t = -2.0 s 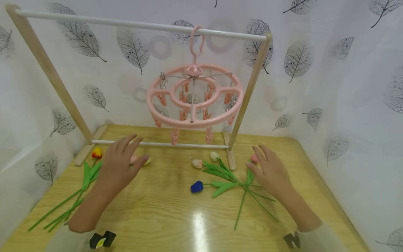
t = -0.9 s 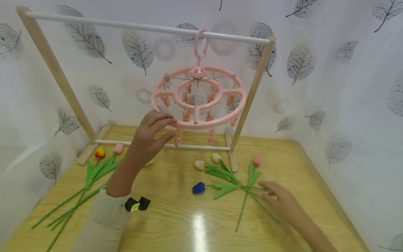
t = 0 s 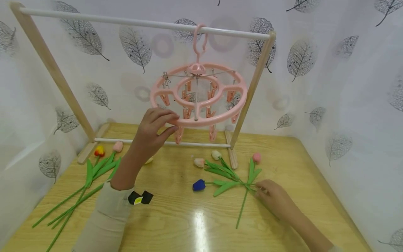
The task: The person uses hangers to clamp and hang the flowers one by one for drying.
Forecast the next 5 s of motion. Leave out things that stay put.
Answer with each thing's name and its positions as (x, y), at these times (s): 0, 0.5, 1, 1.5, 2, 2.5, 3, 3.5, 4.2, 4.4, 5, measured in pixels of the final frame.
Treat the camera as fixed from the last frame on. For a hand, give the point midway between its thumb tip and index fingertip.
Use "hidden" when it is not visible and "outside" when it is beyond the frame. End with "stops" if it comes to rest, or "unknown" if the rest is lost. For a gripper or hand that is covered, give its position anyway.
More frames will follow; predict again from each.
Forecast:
blue tulip: (230, 183) (230, 183) (230, 183) (229, 181) (225, 176) (214, 178) (195, 174) (191, 173) (196, 174) (199, 169) (201, 161)
left hand: (177, 123) (178, 124) (177, 123) (177, 124) (174, 123) (191, 146) (211, 170) (207, 169) (206, 165) (206, 162) (204, 156)
right hand: (256, 191) (253, 186) (253, 186) (254, 185) (252, 181) (242, 180) (224, 176) (218, 171) (215, 152) (233, 135) (211, 131)

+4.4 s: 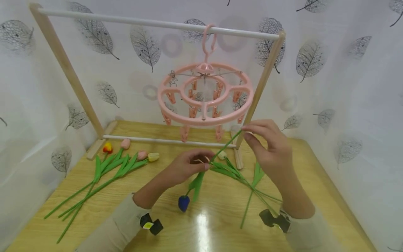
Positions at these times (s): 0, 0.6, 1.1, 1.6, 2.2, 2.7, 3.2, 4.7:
blue tulip: (206, 167) (208, 159) (214, 158) (211, 156) (206, 152) (205, 150) (202, 144) (207, 146)
left hand: (212, 161) (211, 155) (215, 157) (212, 155) (206, 149) (206, 148) (201, 143) (205, 147)
right hand: (241, 134) (219, 130) (224, 129) (230, 128) (224, 127) (224, 129) (217, 134) (212, 135)

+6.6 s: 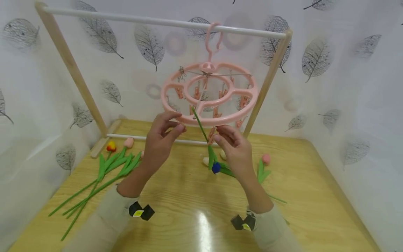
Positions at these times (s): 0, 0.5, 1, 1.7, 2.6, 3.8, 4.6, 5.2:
white tulip: (233, 167) (233, 167) (233, 167) (233, 167) (250, 178) (245, 181) (210, 184) (200, 178)
left hand: (181, 122) (187, 119) (187, 120) (180, 119) (179, 117) (176, 129) (211, 178) (207, 177)
right hand: (215, 133) (238, 142) (264, 165) (262, 198) (269, 197) (276, 191) (241, 184) (225, 179)

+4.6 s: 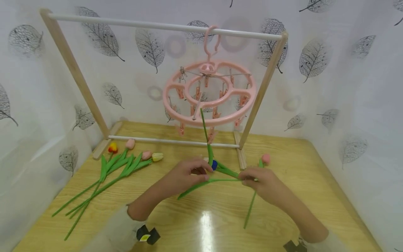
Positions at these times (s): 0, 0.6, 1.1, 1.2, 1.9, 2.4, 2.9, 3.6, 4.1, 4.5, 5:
white tulip: (210, 181) (201, 176) (200, 174) (199, 174) (202, 169) (206, 165) (211, 163) (209, 160) (208, 159) (208, 159) (205, 156)
left hand: (211, 176) (207, 176) (205, 174) (205, 175) (205, 166) (208, 165) (210, 167) (208, 163) (207, 162) stops
right hand: (241, 183) (225, 178) (225, 173) (224, 172) (223, 153) (217, 148) (218, 145) (236, 131) (252, 109) (246, 107) (234, 118)

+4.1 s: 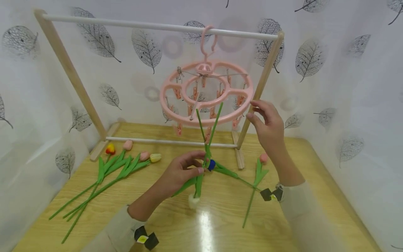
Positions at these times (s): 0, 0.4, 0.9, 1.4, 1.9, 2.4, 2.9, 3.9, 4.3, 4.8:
white tulip: (206, 159) (206, 159) (203, 157) (198, 153) (195, 152) stops
left hand: (205, 162) (205, 162) (203, 160) (199, 156) (195, 153) stops
right hand: (249, 109) (243, 107) (231, 118) (213, 121) (200, 122) (203, 119) (206, 117) (221, 131) (217, 129) (217, 130)

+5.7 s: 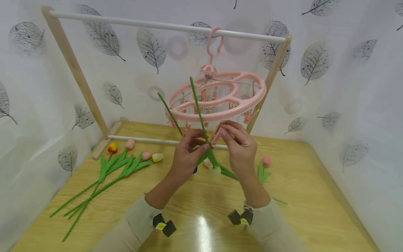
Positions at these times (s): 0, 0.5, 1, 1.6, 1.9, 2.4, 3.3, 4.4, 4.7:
pink round clip hanger: (216, 94) (215, 95) (211, 93) (212, 93) (211, 93) (211, 93) (210, 93) (206, 91) (206, 91)
white tulip: (207, 141) (210, 142) (209, 144) (212, 146) (214, 144) (217, 147) (203, 150) stops
left hand: (207, 139) (209, 142) (209, 143) (204, 141) (196, 135) (190, 125) (191, 121) (176, 114) (176, 114)
right hand: (220, 129) (218, 131) (214, 130) (215, 129) (216, 128) (218, 128) (249, 146) (266, 197) (268, 197)

